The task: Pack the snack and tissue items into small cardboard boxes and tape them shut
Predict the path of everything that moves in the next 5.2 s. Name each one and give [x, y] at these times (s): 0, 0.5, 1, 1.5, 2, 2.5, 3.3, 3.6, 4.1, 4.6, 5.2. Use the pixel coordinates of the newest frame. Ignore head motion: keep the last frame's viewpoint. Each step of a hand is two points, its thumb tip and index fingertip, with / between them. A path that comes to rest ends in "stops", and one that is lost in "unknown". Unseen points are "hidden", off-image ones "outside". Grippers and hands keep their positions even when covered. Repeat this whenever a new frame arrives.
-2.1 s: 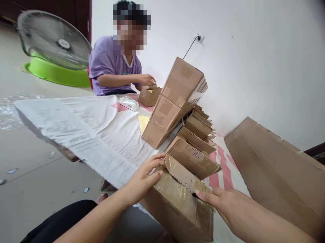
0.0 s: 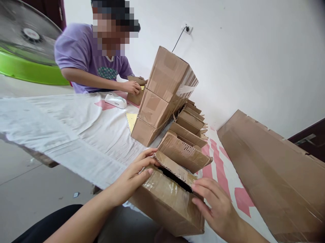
small cardboard box with torn flap: [170, 196] [169, 196] [169, 196] [169, 196] [169, 196] [170, 196] [169, 196] [169, 196] [171, 194] [171, 203] [168, 202]
left hand: [153, 167]/[159, 169] [153, 168]/[157, 173] [153, 168]/[157, 172] [153, 168]/[157, 172] [153, 167]/[157, 172] [153, 168]/[157, 173] [154, 167]/[157, 172] [153, 167]/[157, 172] [155, 166]/[158, 167] [148, 180]/[144, 191] [147, 214]/[161, 161]
right hand: [200, 196]/[194, 188] [193, 191]/[192, 197] [190, 187]/[185, 188] [192, 182]/[189, 187] [193, 183]/[188, 185] [193, 187]/[189, 190] [191, 183]/[189, 190] [189, 174]/[187, 178] [247, 227]/[245, 228] unknown

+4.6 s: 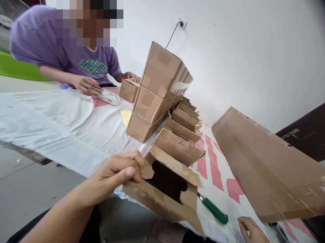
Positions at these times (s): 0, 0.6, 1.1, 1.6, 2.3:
small cardboard box with torn flap: [166, 189] [163, 191] [161, 187] [164, 182] [161, 177]
left hand: [144, 169]/[140, 181] [144, 202]/[157, 154] [139, 203]/[154, 147] [143, 198]/[154, 148] [126, 188]/[148, 142]

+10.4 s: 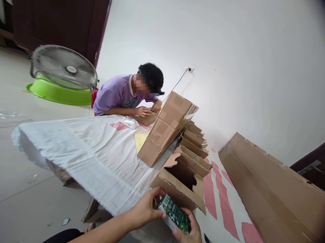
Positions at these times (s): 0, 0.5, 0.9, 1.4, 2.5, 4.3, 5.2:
green and white packet: [174, 214] [167, 207] [166, 207] [166, 207] [166, 202] [172, 197] [174, 192]
left hand: [166, 217]/[165, 199] [155, 212]/[163, 190] [154, 211]/[162, 192] [155, 210]/[162, 192] [157, 202]/[157, 189] [162, 198]/[165, 185] [165, 192]/[166, 184]
right hand: [174, 225]/[179, 208] [168, 216]/[175, 203] [168, 215]/[175, 202] [169, 216]/[175, 202] [174, 214]/[178, 204] unknown

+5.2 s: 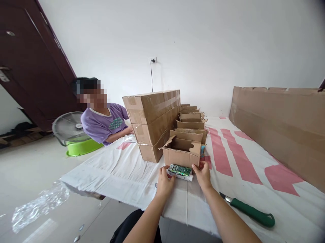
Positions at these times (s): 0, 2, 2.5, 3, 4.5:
right hand: [193, 164]/[199, 163] [191, 164]/[199, 149] [189, 164]/[194, 154] unknown

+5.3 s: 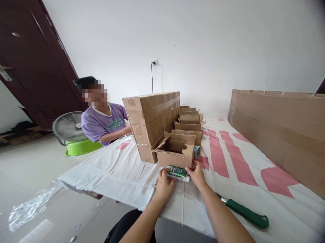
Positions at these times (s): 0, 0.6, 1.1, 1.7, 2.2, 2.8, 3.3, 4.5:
small taped cardboard box: hidden hidden [131, 161] [131, 161] [131, 161] [130, 158] [117, 160] [179, 203]
left hand: [172, 179]/[170, 171] [172, 179]/[171, 172] [172, 180]/[171, 172] [172, 180]/[170, 171] [172, 179]/[169, 171] [151, 168]/[149, 160] [125, 166]/[116, 158] [144, 216]/[151, 190]

